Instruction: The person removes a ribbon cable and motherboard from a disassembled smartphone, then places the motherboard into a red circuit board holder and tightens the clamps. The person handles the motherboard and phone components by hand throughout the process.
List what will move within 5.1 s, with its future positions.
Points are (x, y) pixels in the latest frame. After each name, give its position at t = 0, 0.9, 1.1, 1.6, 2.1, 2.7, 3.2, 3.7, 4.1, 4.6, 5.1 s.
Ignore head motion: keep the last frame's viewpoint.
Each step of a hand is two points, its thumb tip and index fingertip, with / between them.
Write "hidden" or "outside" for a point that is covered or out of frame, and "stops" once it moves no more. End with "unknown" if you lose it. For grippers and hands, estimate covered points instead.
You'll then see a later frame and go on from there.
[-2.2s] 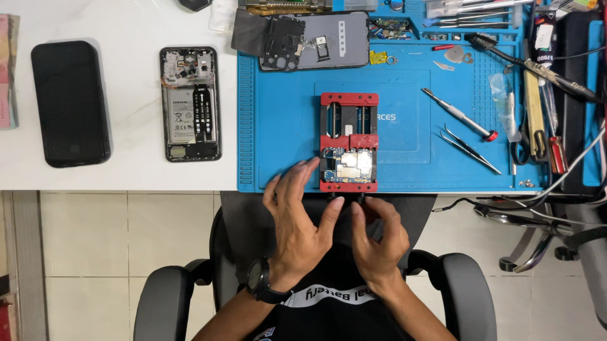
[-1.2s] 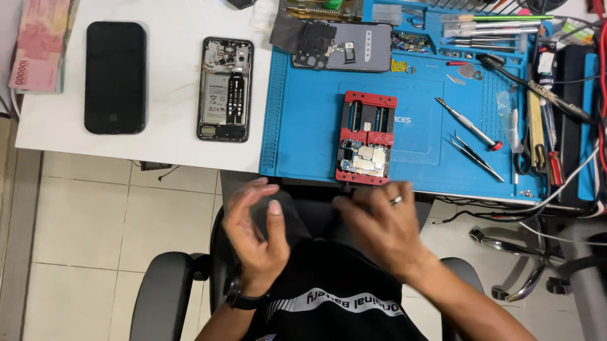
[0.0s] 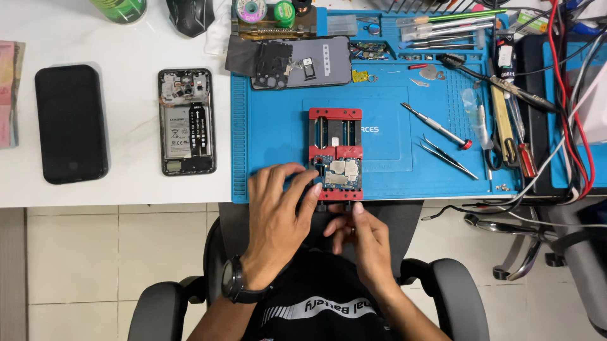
left hand: (317, 187)/(316, 173) (323, 184)/(322, 184) (328, 185)/(327, 186) (325, 182)/(326, 183) (324, 179)/(324, 181) (323, 179)/(323, 180) (322, 179)/(324, 180) (324, 178)/(324, 180) (324, 179)/(324, 183) (337, 181)/(327, 166) (345, 184)/(345, 162)
right hand: (360, 205)/(330, 210) (351, 218)/(337, 221) (345, 214)/(312, 219) (333, 208)/(316, 224) (333, 205)/(320, 236) (362, 203)/(339, 228) (359, 205)/(342, 211) (359, 205)/(343, 211) (354, 209)/(349, 214) (356, 208)/(351, 213) (339, 213)/(358, 210)

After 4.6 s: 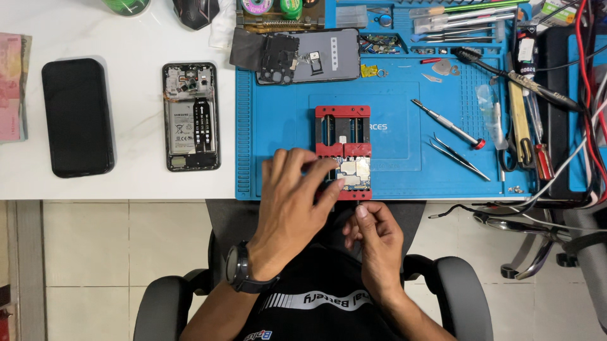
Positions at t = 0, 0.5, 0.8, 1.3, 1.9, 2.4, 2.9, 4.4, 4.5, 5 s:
left hand: (342, 181)/(332, 166) (350, 185)/(350, 162) (350, 185)/(349, 162) (350, 184)/(348, 153) (339, 179)/(339, 163) (330, 193)/(318, 181) (326, 188)/(327, 178) (330, 186)/(332, 176) stops
right hand: (362, 208)/(356, 213) (344, 212)/(364, 210) (348, 213)/(364, 210) (339, 222)/(334, 224) (335, 205)/(314, 231) (356, 213)/(364, 214) (350, 212)/(354, 216) (371, 194)/(374, 179) (372, 194)/(374, 180) (347, 213)/(361, 209)

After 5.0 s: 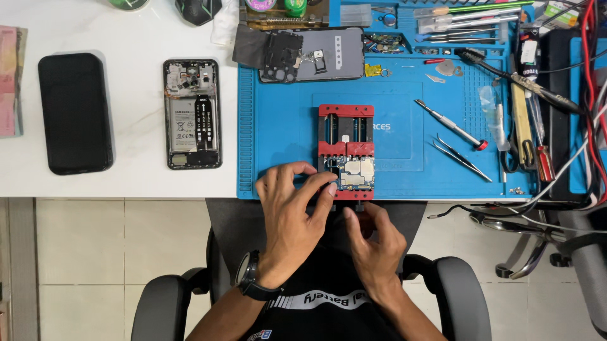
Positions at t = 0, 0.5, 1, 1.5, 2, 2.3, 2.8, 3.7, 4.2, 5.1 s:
right hand: (348, 213)/(363, 209) (359, 208)/(354, 219) (356, 216)/(348, 223) (363, 205)/(351, 228) (349, 214)/(359, 213) (353, 211)/(360, 213) (350, 213)/(344, 229) (378, 180)/(374, 169) (374, 185)/(372, 175) (373, 187)/(372, 175)

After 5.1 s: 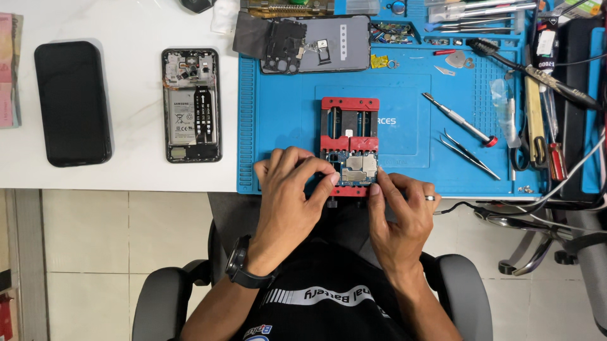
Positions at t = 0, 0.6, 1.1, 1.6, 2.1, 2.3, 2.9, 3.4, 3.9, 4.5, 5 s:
phone motherboard with silver shields: (354, 169) (380, 239) (359, 172) (358, 167) (355, 168) stops
left hand: (339, 176)/(331, 179) (348, 216)/(354, 211) (337, 175)/(337, 173) (339, 173)/(335, 173) (338, 174)/(337, 172) (337, 175)/(337, 175) (342, 172)/(334, 169) stops
right hand: (376, 184)/(376, 171) (414, 215)/(419, 217) (384, 176)/(386, 164) (381, 169)/(386, 153) (374, 170)/(377, 155) (376, 171)/(380, 153) (373, 202)/(358, 233) (362, 204)/(344, 216) (364, 205)/(345, 210) (333, 210)/(331, 211) (338, 203)/(315, 227)

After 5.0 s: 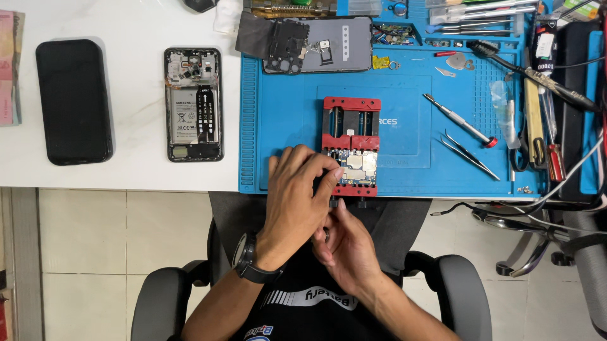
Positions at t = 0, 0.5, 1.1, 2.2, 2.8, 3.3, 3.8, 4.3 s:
right hand: (340, 202)/(317, 226) (368, 202)/(349, 213) (368, 202)/(348, 212) (366, 200)/(344, 210) (365, 200)/(347, 209) (370, 200)/(342, 208) (367, 200)/(353, 213) (376, 199)/(343, 207)

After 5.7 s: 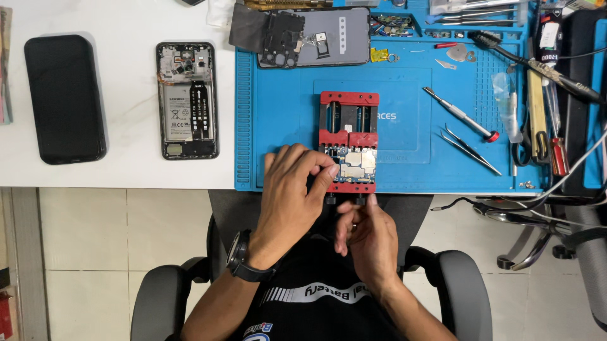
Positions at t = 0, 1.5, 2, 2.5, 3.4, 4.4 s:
left hand: (335, 167)/(331, 172) (336, 169)/(330, 173) (347, 177)/(333, 173) (316, 185)/(307, 184) (317, 200)/(317, 176) (317, 199)/(323, 177)
right hand: (373, 197)/(337, 209) (364, 200)/(342, 206) (361, 200)/(344, 209) (339, 209)/(335, 205) (350, 202)/(324, 205) (329, 201)/(327, 218)

